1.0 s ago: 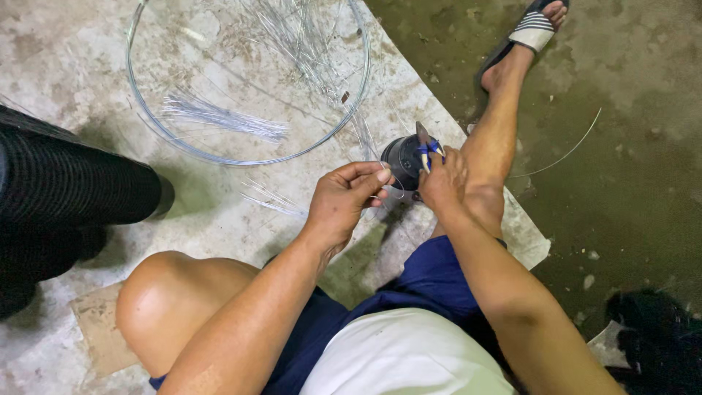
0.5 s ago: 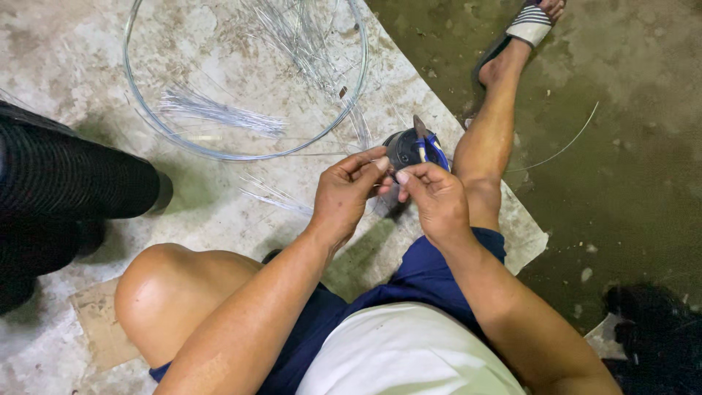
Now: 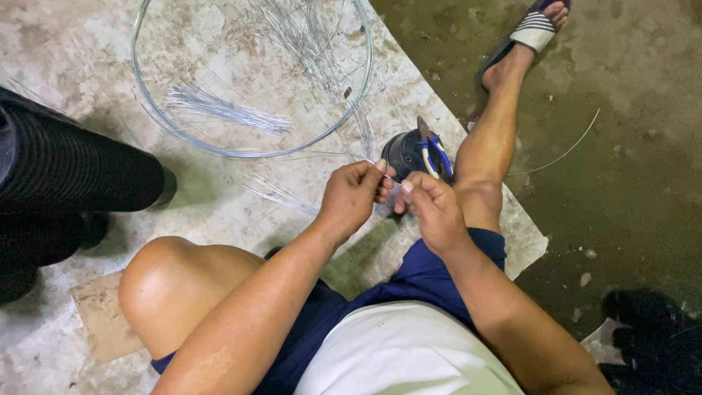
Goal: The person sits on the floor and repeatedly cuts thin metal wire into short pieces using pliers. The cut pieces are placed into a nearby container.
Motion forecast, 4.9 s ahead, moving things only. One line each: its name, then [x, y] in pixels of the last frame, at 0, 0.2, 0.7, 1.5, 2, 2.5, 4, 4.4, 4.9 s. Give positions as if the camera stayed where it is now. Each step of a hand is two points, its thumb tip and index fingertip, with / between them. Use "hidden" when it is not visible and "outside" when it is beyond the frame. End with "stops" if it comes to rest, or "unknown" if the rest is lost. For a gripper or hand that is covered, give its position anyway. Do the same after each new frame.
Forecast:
thin silver wire strands: [367, 161] [361, 159] [365, 176] [411, 157] [406, 160] [393, 157] [382, 138] [320, 104] [325, 110]
left hand: [384, 163]/[393, 177] [385, 170]/[392, 186] [329, 122]/[338, 134] [358, 136]/[367, 145] [410, 192]/[413, 191] [406, 194]/[409, 199] [396, 169]/[389, 157] [325, 114]/[319, 100] [325, 114]/[325, 106]
right hand: [408, 185]/[406, 195] [398, 197]/[408, 212] [421, 249]/[435, 260] [456, 219]/[455, 234] [420, 204]/[412, 211] [415, 211]/[411, 222] [381, 108]/[378, 108] [377, 183]/[379, 185] [384, 215]/[390, 222]

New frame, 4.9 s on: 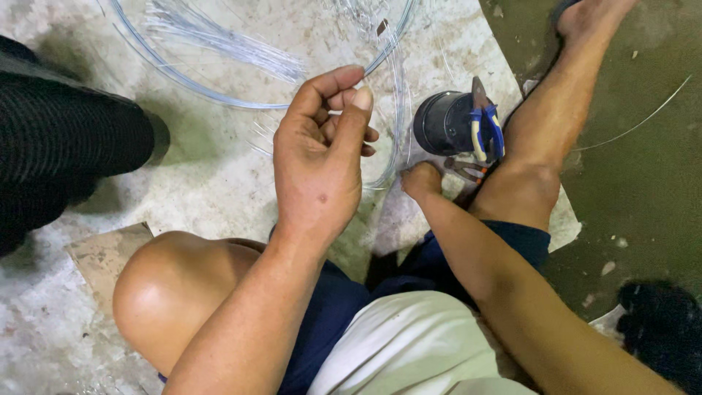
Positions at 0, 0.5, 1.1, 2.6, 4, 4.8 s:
thin silver wire strands: [363, 83] [374, 92] [407, 122] [386, 144] [472, 146] [393, 138]
single thin silver wire: [407, 148] [426, 124] [663, 96] [386, 144] [472, 146] [393, 138]
left hand: [364, 96]/[361, 74] [374, 111]/[374, 94] [441, 157]/[425, 131] [338, 88]/[359, 67] [464, 164]/[473, 147] [383, 97]/[405, 88]
right hand: [402, 172]/[407, 179] [422, 176]/[421, 173] [553, 197]/[553, 191] [445, 236]/[434, 216] [484, 145]/[500, 132] [402, 198]/[391, 179]

